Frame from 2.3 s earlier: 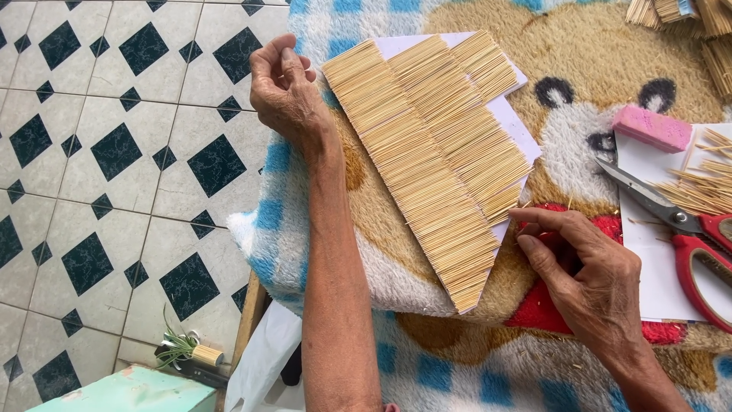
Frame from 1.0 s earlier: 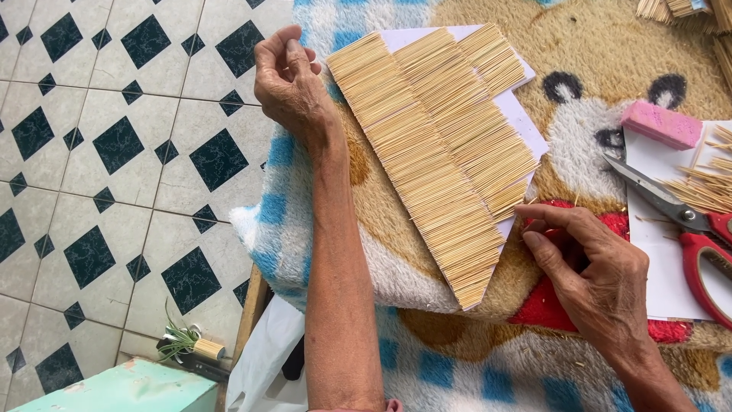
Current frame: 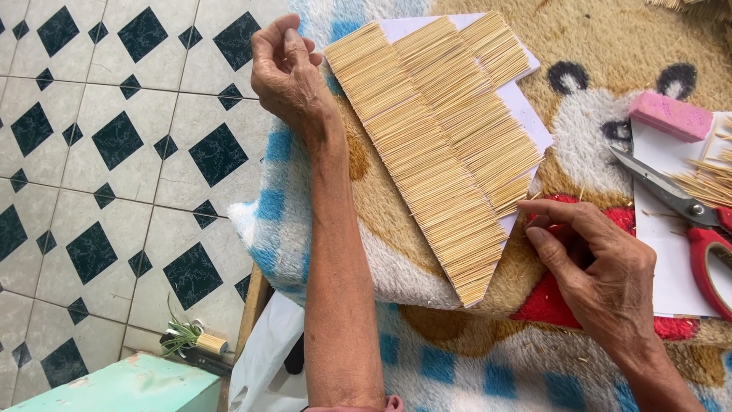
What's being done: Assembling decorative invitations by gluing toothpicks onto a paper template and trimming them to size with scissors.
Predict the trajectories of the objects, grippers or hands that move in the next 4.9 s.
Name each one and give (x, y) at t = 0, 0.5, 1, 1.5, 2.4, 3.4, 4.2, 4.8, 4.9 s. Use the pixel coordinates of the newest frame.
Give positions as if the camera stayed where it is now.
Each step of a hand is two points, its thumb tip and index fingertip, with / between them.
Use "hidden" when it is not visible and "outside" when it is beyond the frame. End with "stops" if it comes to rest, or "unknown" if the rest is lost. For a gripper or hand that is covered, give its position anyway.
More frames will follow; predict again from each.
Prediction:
single wooden toothpick: hidden hidden hidden hidden hidden (529, 233) (532, 228) (526, 206) (519, 208)
right hand: (530, 232)/(524, 209) (530, 232)/(522, 207) (529, 234)/(521, 209) (530, 233)/(523, 210) (528, 236)/(522, 210) (543, 232)/(536, 210) (568, 228)/(552, 221) (544, 228)/(538, 213) (535, 228)/(530, 213)

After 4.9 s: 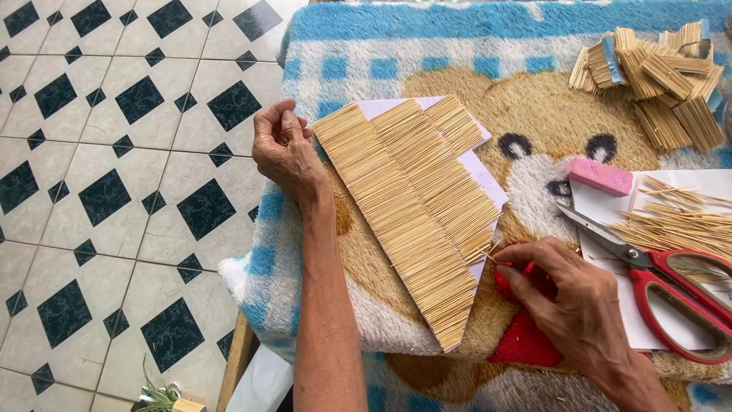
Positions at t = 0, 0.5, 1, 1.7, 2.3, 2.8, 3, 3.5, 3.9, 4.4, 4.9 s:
single wooden toothpick: (489, 256) (483, 265) (481, 267) (482, 267) (481, 266) (485, 267) (496, 264) (481, 271) stops
right hand: (504, 274)/(499, 261) (498, 283)/(494, 269) (499, 282)/(495, 271) (499, 282)/(494, 271) (498, 283)/(493, 272) (501, 285)/(497, 274) (509, 282)/(507, 273) (501, 287)/(495, 277) stops

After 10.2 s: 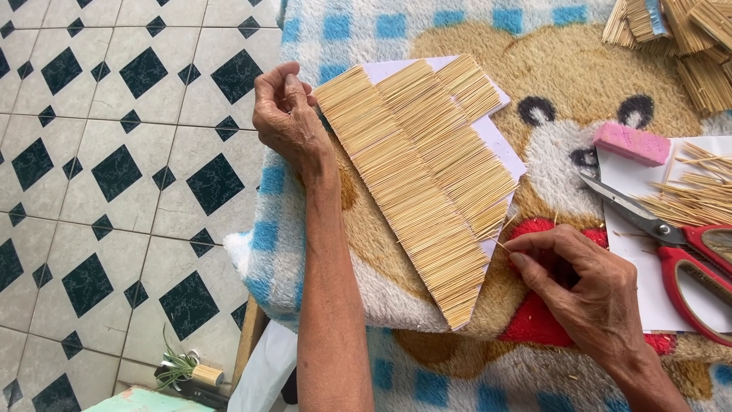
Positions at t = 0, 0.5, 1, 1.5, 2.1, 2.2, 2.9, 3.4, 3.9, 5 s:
right hand: (513, 261)/(510, 251) (518, 261)/(512, 247) (518, 261)/(512, 248) (517, 260)/(510, 251) (516, 259)/(509, 251) (517, 258)/(509, 250) (512, 259)/(508, 251) (511, 259)/(507, 250) (512, 258)/(506, 251) (533, 264)/(519, 251)

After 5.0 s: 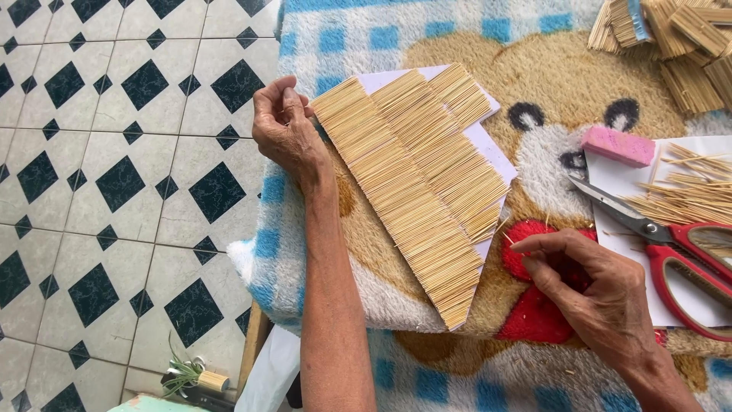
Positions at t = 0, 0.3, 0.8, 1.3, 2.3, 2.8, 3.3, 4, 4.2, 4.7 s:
single wooden toothpick: (509, 240) (496, 259) (496, 250) (484, 245) (476, 247) (476, 251) stops
right hand: (529, 267)/(515, 254) (512, 280)/(507, 262) (507, 268)/(505, 253) (500, 261)/(495, 249) (492, 264)/(484, 251) (492, 268)/(485, 257) stops

